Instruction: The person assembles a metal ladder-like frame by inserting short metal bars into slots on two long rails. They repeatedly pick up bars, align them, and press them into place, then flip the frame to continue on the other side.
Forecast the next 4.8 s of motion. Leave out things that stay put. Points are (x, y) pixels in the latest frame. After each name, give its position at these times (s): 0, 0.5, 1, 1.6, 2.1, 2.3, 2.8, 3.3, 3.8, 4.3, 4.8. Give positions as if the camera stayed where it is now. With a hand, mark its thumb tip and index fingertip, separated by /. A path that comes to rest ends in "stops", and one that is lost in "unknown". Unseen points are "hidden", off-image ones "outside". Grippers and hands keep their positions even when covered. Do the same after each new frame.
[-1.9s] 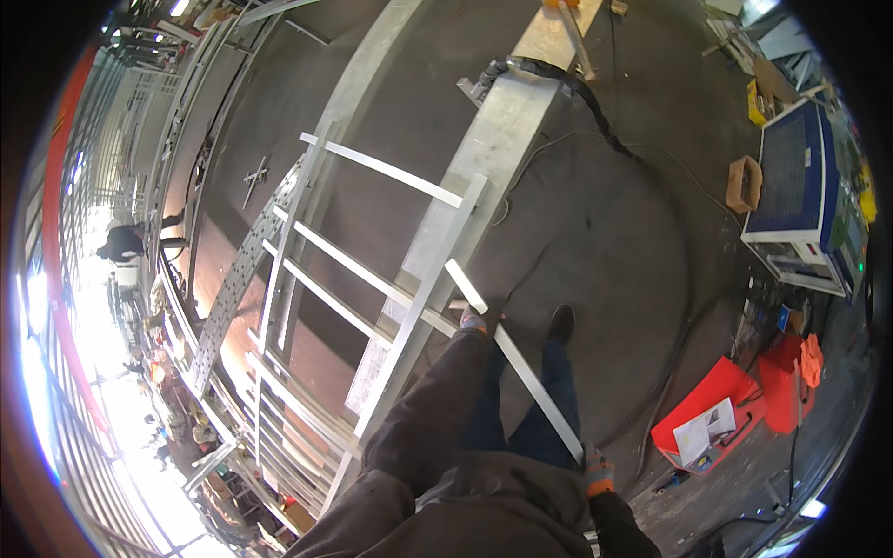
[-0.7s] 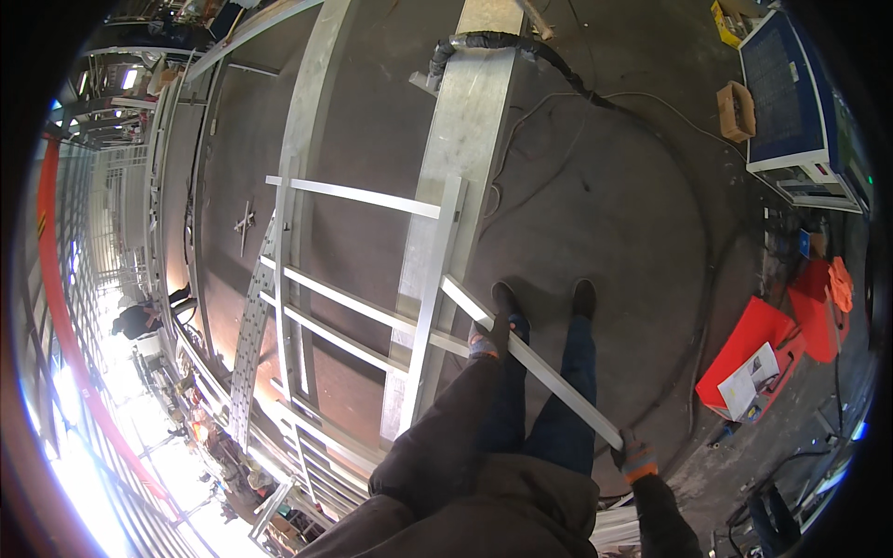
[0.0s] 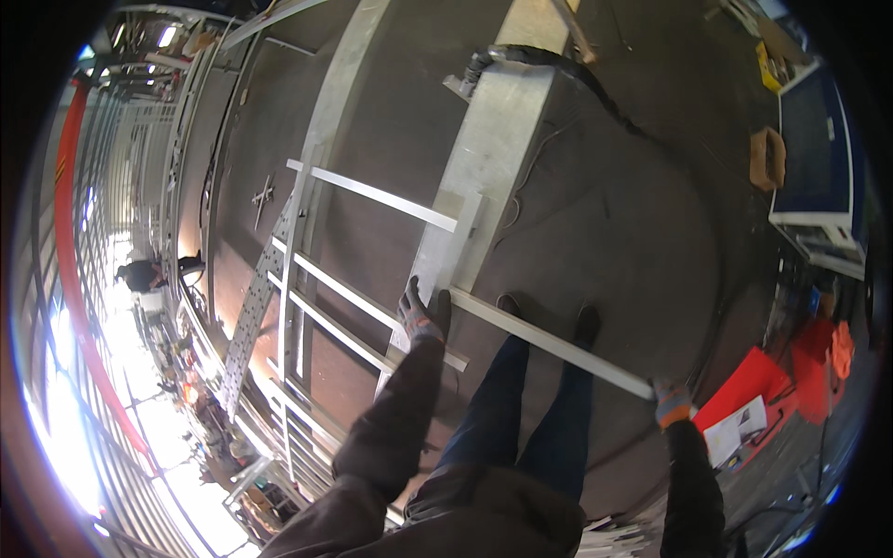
short square metal bar: (554, 346) (433, 270) (396, 266) (426, 239) (376, 243) (387, 238) (387, 238) (405, 231) (391, 232) stops
left hand: (448, 297)/(418, 281) (469, 285)/(452, 267) (487, 279)/(479, 267) (499, 292)/(487, 270) stops
right hand: (658, 403)/(652, 383) (544, 325)/(544, 302) (413, 252)/(421, 233) (422, 220)/(431, 213) (380, 231)/(392, 220) (390, 228)/(400, 216) (390, 224)/(402, 217) (403, 222)/(412, 209) (397, 224)/(408, 216) (400, 223)/(407, 218) (391, 215)/(396, 217)

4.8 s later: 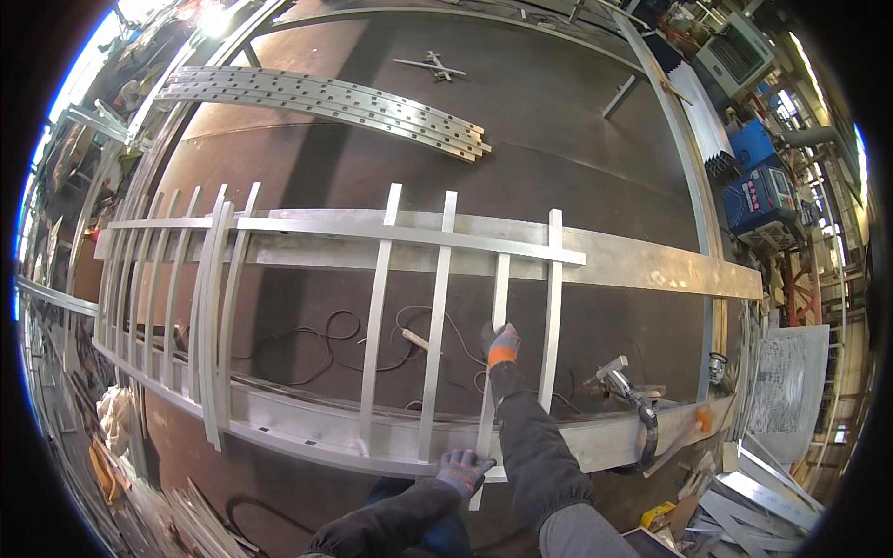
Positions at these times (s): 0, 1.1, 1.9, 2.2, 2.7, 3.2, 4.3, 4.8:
short square metal bar: (495, 370) (494, 359) (513, 333) stops
short square metal bar: (212, 324) (212, 324) (212, 324) (212, 324) (232, 328) (257, 365) (301, 480) (300, 477)
short square metal bar: (204, 312) (204, 312) (204, 312) (204, 312) (234, 324) (219, 302) (198, 319) (198, 319)
left hand: (478, 480)/(492, 462) (472, 495)/(491, 461) (482, 472)/(492, 460) (380, 446)/(383, 425) (258, 401)/(243, 389) (230, 382)/(216, 367) (327, 449)/(320, 447) (314, 457)/(304, 428)
right hand: (497, 332)/(494, 334) (495, 315)/(498, 312) (539, 382)/(543, 372) (499, 468)/(496, 470) (292, 476)/(307, 461) (300, 479)/(311, 468) (276, 512)/(281, 510) (284, 517)/(291, 513)

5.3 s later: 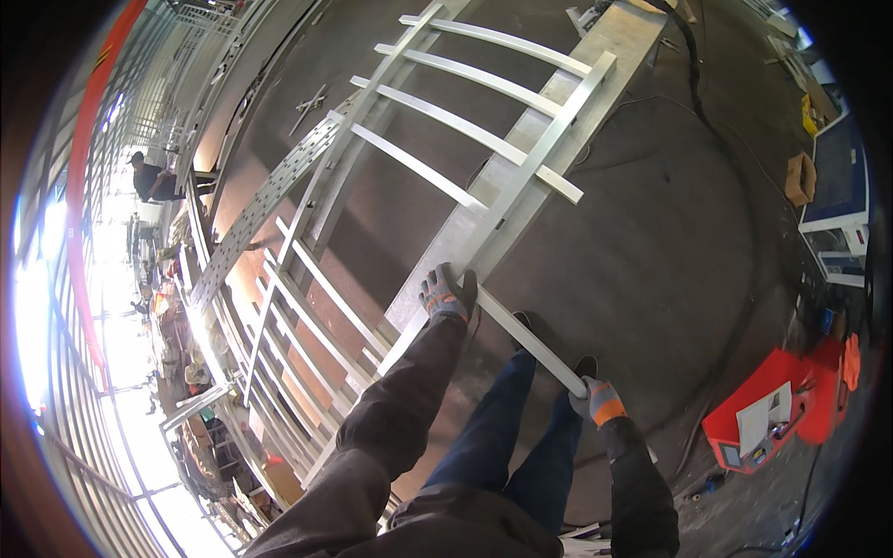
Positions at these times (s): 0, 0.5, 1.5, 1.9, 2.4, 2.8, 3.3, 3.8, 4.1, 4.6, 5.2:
short square metal bar: (527, 339) (509, 315) (478, 278) (454, 250) (421, 215) (424, 213) (419, 215) (425, 223) (421, 219) (416, 221) (447, 226)
left hand: (472, 276)/(447, 267) (470, 276)/(438, 256) (506, 294)/(502, 281) (509, 296)/(505, 279) (504, 297)/(498, 264) (511, 301)/(500, 264) (517, 307)/(486, 261) (515, 307)/(478, 262) (513, 305)/(481, 265) (441, 260)/(427, 247) (355, 169)/(337, 167)
right hand: (571, 394)/(576, 386) (566, 378)/(571, 368) (464, 239)/(467, 230) (437, 220)/(442, 202) (387, 178)/(388, 173) (387, 177)/(393, 173) (432, 224)/(448, 205) (447, 238)/(457, 217) (453, 232)/(451, 220) (489, 243)/(491, 228) (543, 328)/(554, 303)

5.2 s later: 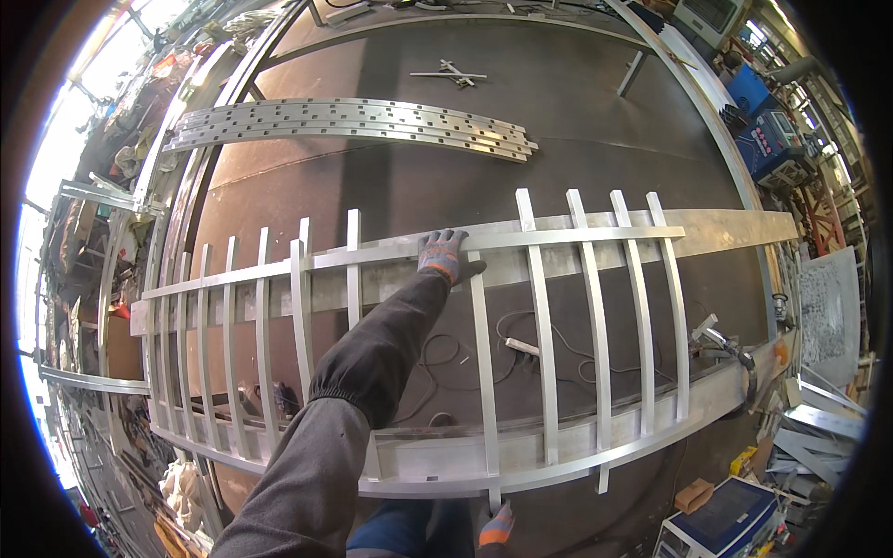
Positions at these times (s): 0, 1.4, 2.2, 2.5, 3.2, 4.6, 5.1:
short square metal bar: (487, 379) (478, 354) stops
short square metal bar: (303, 349) (303, 349) (303, 349) (313, 372) (429, 530) (422, 511) (421, 508)
left hand: (482, 268)/(464, 234) (449, 243)/(466, 220) (318, 383)/(287, 368) (320, 405)/(311, 405) (443, 504)/(440, 504) (434, 474)/(425, 465) (433, 476)/(422, 472)
right hand: (486, 508)/(506, 498) (494, 491)/(486, 483) (495, 470)/(485, 478) (407, 489)/(415, 480) outside outside outside

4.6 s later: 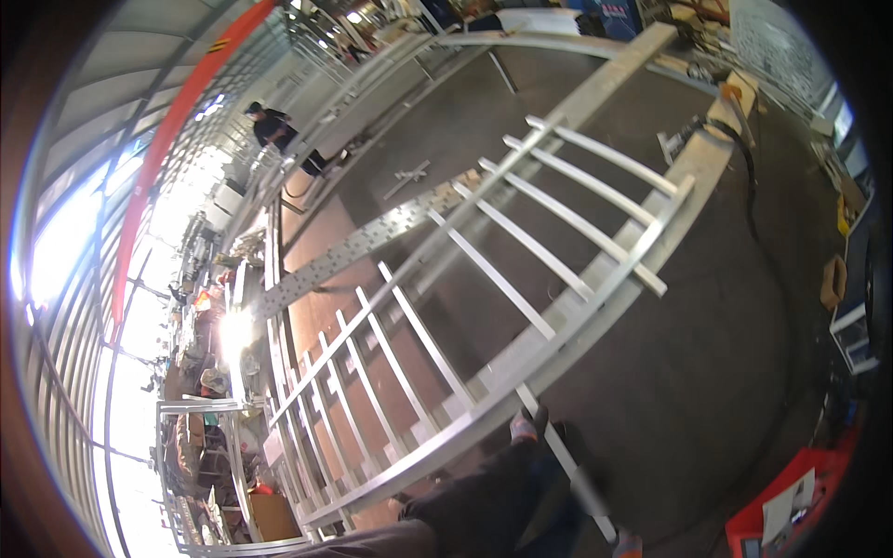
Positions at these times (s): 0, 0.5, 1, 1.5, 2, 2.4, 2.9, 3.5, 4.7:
short square metal bar: (568, 463) (565, 456) (574, 459) (579, 459) (587, 456) (583, 456) (584, 463) (520, 376) (527, 344)
left hand: (544, 408)/(538, 409) (540, 405)/(534, 413) (518, 384)/(511, 370) (529, 386)/(515, 374) (525, 385)/(512, 376) (524, 387)/(512, 374) (530, 385)/(516, 375) (532, 386)/(520, 364) (557, 403)/(557, 381)
right hand: (611, 537)/(616, 524) (619, 530)/(623, 523) (626, 523)/(625, 510) (625, 520)/(627, 514) (639, 511)/(640, 498) (642, 510)/(637, 499) (633, 527)/(630, 515) (578, 459)/(583, 440) (517, 331)/(522, 321)

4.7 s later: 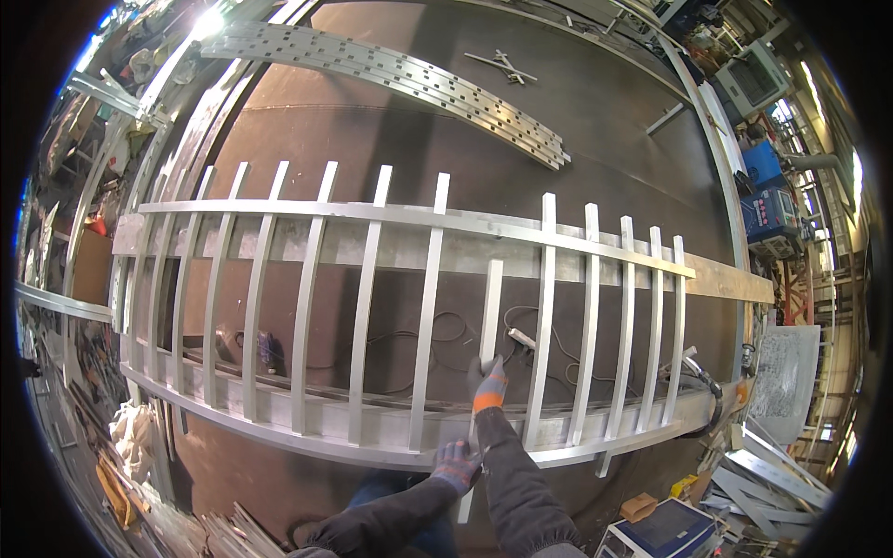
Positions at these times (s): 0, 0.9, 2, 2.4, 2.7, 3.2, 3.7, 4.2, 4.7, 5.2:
short square metal bar: (483, 391) (486, 366) (493, 360) (491, 361) (488, 362) (486, 356) (534, 321) stops
ladder-like metal frame: (426, 318) (426, 318) (426, 318) (426, 318) (426, 318) (426, 318) (426, 318) (426, 318) (419, 325) (476, 325)
left hand: (470, 470)/(482, 451) (467, 477)/(487, 455) (471, 472)/(489, 451) (469, 473)/(488, 453) (470, 473)/(487, 451) (467, 474)/(486, 452) (467, 475)/(484, 452) (461, 459)/(474, 443) (369, 456)/(342, 447) (303, 409)/(296, 427)
right hand: (481, 363)/(490, 354) (486, 349)/(493, 338) (486, 339)/(499, 336) (492, 339)/(499, 333) (482, 342)/(497, 329) (488, 323)/(496, 316) (515, 317)/(511, 317) (555, 476)/(552, 474) (593, 439)/(608, 430) (602, 442)/(610, 438)

